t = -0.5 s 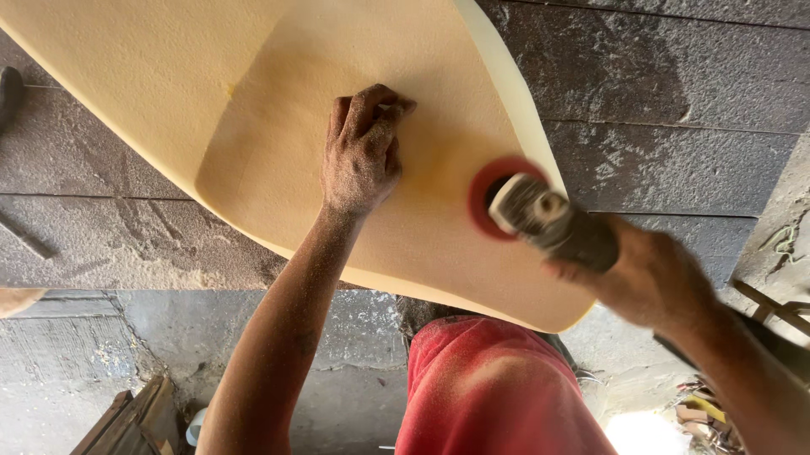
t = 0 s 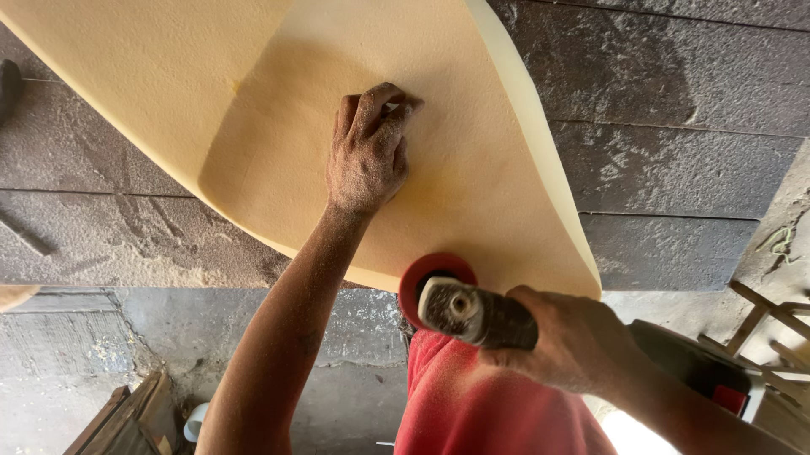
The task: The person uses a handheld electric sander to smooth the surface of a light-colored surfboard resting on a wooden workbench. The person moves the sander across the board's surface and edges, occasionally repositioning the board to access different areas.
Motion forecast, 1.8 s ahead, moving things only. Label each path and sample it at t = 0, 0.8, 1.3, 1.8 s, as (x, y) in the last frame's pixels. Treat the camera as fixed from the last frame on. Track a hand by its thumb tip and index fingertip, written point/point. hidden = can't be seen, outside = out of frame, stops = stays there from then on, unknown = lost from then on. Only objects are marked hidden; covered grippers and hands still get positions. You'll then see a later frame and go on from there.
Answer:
handheld electric sander with red disc: (487, 316) (674, 374) (564, 436) (599, 420)
cream-colored foam board: (316, 111) (316, 111) (316, 111) (381, 133)
left hand: (388, 132)/(418, 103) (399, 137)/(404, 92) (549, 297)/(545, 224) (584, 335)/(584, 313)
right hand: (482, 356)/(508, 303) (666, 377)/(651, 393) (570, 424)/(552, 430) (608, 403)/(584, 412)

